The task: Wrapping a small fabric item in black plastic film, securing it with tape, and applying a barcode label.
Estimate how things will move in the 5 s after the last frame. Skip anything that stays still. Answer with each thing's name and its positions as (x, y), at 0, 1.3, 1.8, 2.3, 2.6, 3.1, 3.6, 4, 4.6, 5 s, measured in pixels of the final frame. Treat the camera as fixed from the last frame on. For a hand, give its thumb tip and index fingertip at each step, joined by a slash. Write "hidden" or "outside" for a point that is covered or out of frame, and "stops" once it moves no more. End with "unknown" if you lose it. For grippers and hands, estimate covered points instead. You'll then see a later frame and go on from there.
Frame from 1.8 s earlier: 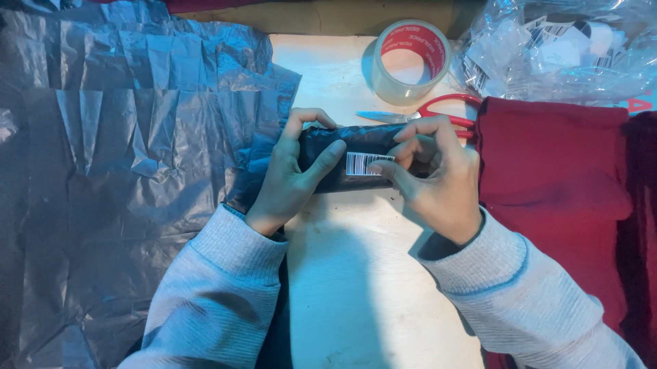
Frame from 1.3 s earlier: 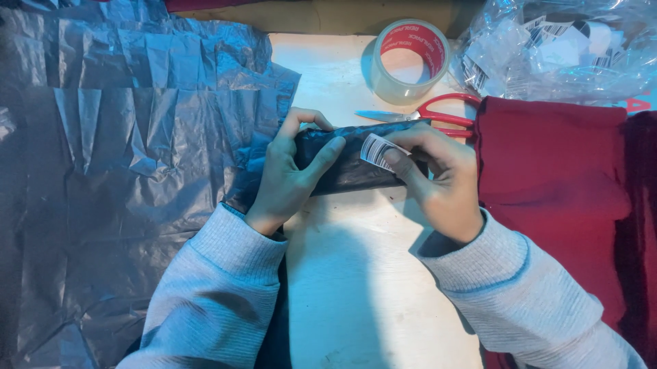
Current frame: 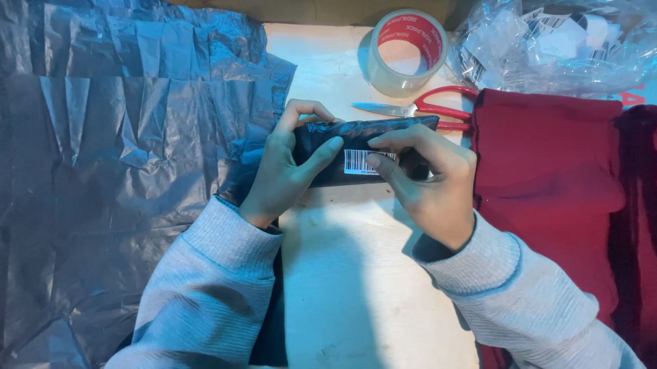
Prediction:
left hand: (335, 141)/(328, 121) (351, 156)/(337, 107) (357, 168)/(338, 109) (348, 150)/(336, 112) (344, 147)/(334, 112) (344, 149)/(334, 113) (354, 160)/(336, 112) (352, 158)/(336, 111) (351, 157)/(337, 112) (348, 152)/(333, 115)
right hand: (369, 155)/(378, 143) (371, 150)/(380, 149) (373, 149)/(380, 148) (370, 151)/(384, 129) (379, 145)/(388, 128) (381, 142)/(391, 125) (384, 143)/(392, 127) (382, 150)/(392, 131) (382, 142)/(394, 121) (388, 137)/(398, 112)

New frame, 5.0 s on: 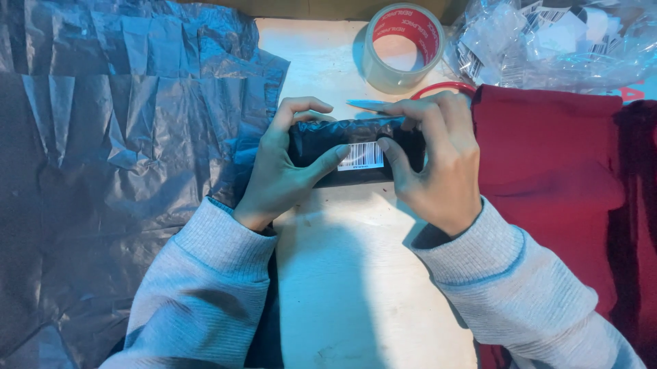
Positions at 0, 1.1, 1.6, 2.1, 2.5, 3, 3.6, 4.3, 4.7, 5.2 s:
small package wrapped in black plastic: (356, 152) (349, 137) (350, 138) (338, 124) (336, 145) (341, 153) (351, 163) (354, 164) (357, 157) (359, 160)
white barcode label: (360, 156) (348, 144) (350, 145) (340, 124) (343, 153) (348, 160) (356, 170) (361, 169) (366, 164) (365, 163)
left hand: (344, 150)/(328, 112) (342, 157)/(296, 80) (340, 157)/(291, 75) (330, 159)/(279, 73) (345, 169)/(288, 71) (343, 170)/(302, 80) (347, 164)/(322, 93) (340, 152)/(325, 100) (283, 123)/(303, 94) (302, 142)/(310, 123)
right hand: (385, 135)/(395, 108) (367, 145)/(406, 83) (370, 146)/(406, 85) (375, 147)/(391, 107) (354, 165)/(361, 115) (356, 161)/(360, 117) (359, 156)/(357, 136) (361, 154)/(356, 131) (362, 154)/(360, 138) (357, 150)/(356, 135)

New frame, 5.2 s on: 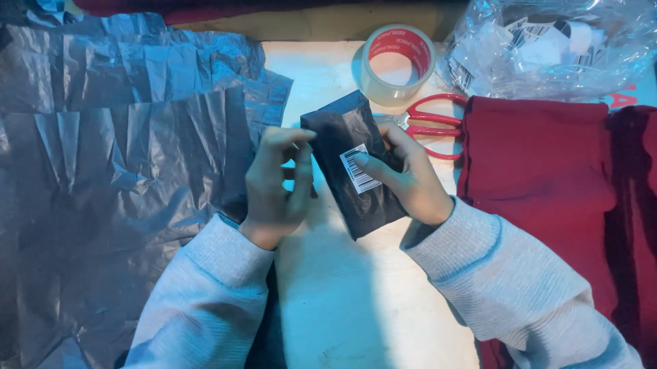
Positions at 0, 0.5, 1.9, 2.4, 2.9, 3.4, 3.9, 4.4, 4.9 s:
small package wrapped in black plastic: (355, 165) (358, 154) (362, 162) (361, 166) (361, 170) (360, 167) (360, 166) (357, 163) (350, 147)
white barcode label: (361, 168) (367, 157) (367, 172) (366, 174) (367, 177) (365, 175) (365, 173) (362, 171) (351, 152)
left hand: (302, 150)/(309, 133) (314, 174)/(317, 155) (353, 155)/(345, 106) (351, 158)/(346, 112) (354, 158)/(348, 111) (354, 160)/(341, 105) (355, 171)/(340, 104) (360, 180)/(333, 94) (346, 158)/(321, 100)
right hand: (353, 156)/(353, 143) (359, 146)/(361, 135) (377, 149)/(364, 115) (375, 153)/(361, 121) (372, 151)/(359, 122) (366, 158)/(357, 123) (368, 176)/(358, 126) (362, 190)/(358, 113) (366, 177)/(368, 106)

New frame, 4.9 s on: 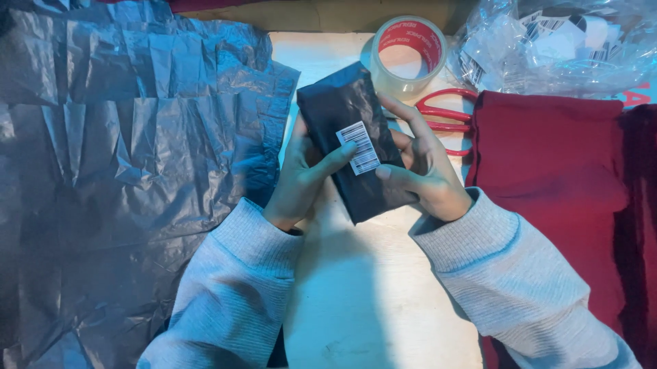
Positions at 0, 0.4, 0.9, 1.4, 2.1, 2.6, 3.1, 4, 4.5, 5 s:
small package wrapped in black plastic: (357, 142) (375, 129) (357, 127) (370, 130) (376, 136) (366, 190) (375, 195) (376, 194) (371, 199) (371, 208)
left hand: (353, 153)/(328, 94) (302, 133)/(339, 97) (337, 157)/(334, 109) (353, 140)/(343, 122) (296, 123)/(319, 97) (361, 154)/(355, 127) (334, 131)/(344, 143) (343, 140)/(342, 124) (346, 141)/(344, 128) (348, 142)/(346, 140)
right hand: (374, 173)/(377, 101) (388, 144)/(402, 128) (421, 134)/(435, 80) (401, 131)/(420, 100) (454, 95)/(431, 115) (415, 129)/(398, 123) (405, 127)/(405, 124) (406, 131)/(398, 120) (397, 132)/(391, 128) (386, 144)/(386, 140)

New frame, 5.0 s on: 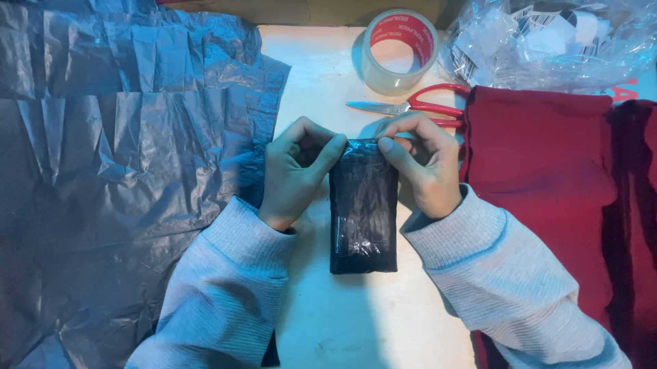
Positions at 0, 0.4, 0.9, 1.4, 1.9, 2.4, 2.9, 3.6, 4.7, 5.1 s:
small package wrapped in black plastic: (363, 206) (363, 207) (366, 212) (367, 216) (358, 195) (359, 198) (358, 201) (354, 171) (352, 158) (337, 164)
white barcode label: hidden hidden hidden hidden hidden hidden hidden hidden (345, 170) (323, 174)
left hand: (340, 139)/(338, 137) (350, 150)/(338, 119) (354, 157)/(343, 117) (364, 167)/(352, 121) (339, 143)/(329, 110) (344, 145)/(336, 109) (349, 151)/(336, 109) (309, 126)/(323, 103) (357, 176)/(311, 88) (304, 124)/(310, 86)
right hand: (378, 141)/(379, 137) (373, 152)/(373, 132) (379, 159)/(369, 126) (379, 165)/(370, 125) (375, 148)/(367, 141) (371, 147)/(365, 146) (371, 154)/(377, 126) (390, 138)/(406, 90) (368, 181)/(361, 132) (349, 205)/(337, 145)

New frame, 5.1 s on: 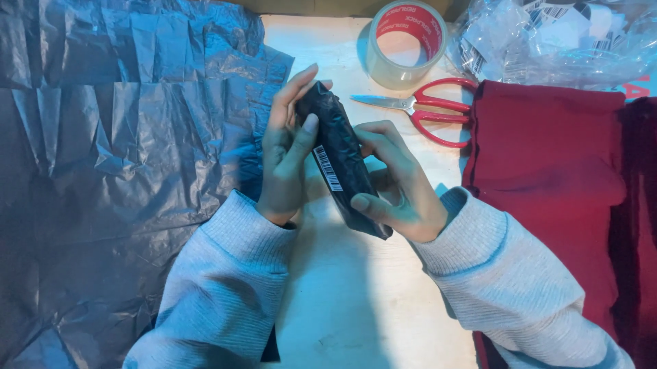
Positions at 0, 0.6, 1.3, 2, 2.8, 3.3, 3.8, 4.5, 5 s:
small package wrapped in black plastic: (342, 160) (339, 169) (333, 174) (331, 178) (358, 134) (363, 134) (372, 141) (353, 147) (362, 145)
white barcode label: (327, 169) (322, 176) (318, 183) (317, 188) (366, 142) (369, 141) (378, 150) (359, 156) (367, 154)
left hand: (309, 118)/(316, 78) (301, 116)/(321, 92) (286, 106)/(305, 108) (290, 109)/(305, 114) (346, 134)/(345, 114) (364, 151)/(353, 113) (373, 169)/(365, 121) (343, 126)/(341, 102) (357, 152)/(346, 88)
right hand: (354, 202)/(342, 140) (340, 219)/(334, 144) (341, 228)/(326, 157) (344, 224)/(324, 161) (381, 150)/(374, 114) (370, 154)/(380, 117) (389, 142)/(386, 121) (370, 171)/(366, 119) (378, 156)/(376, 115)

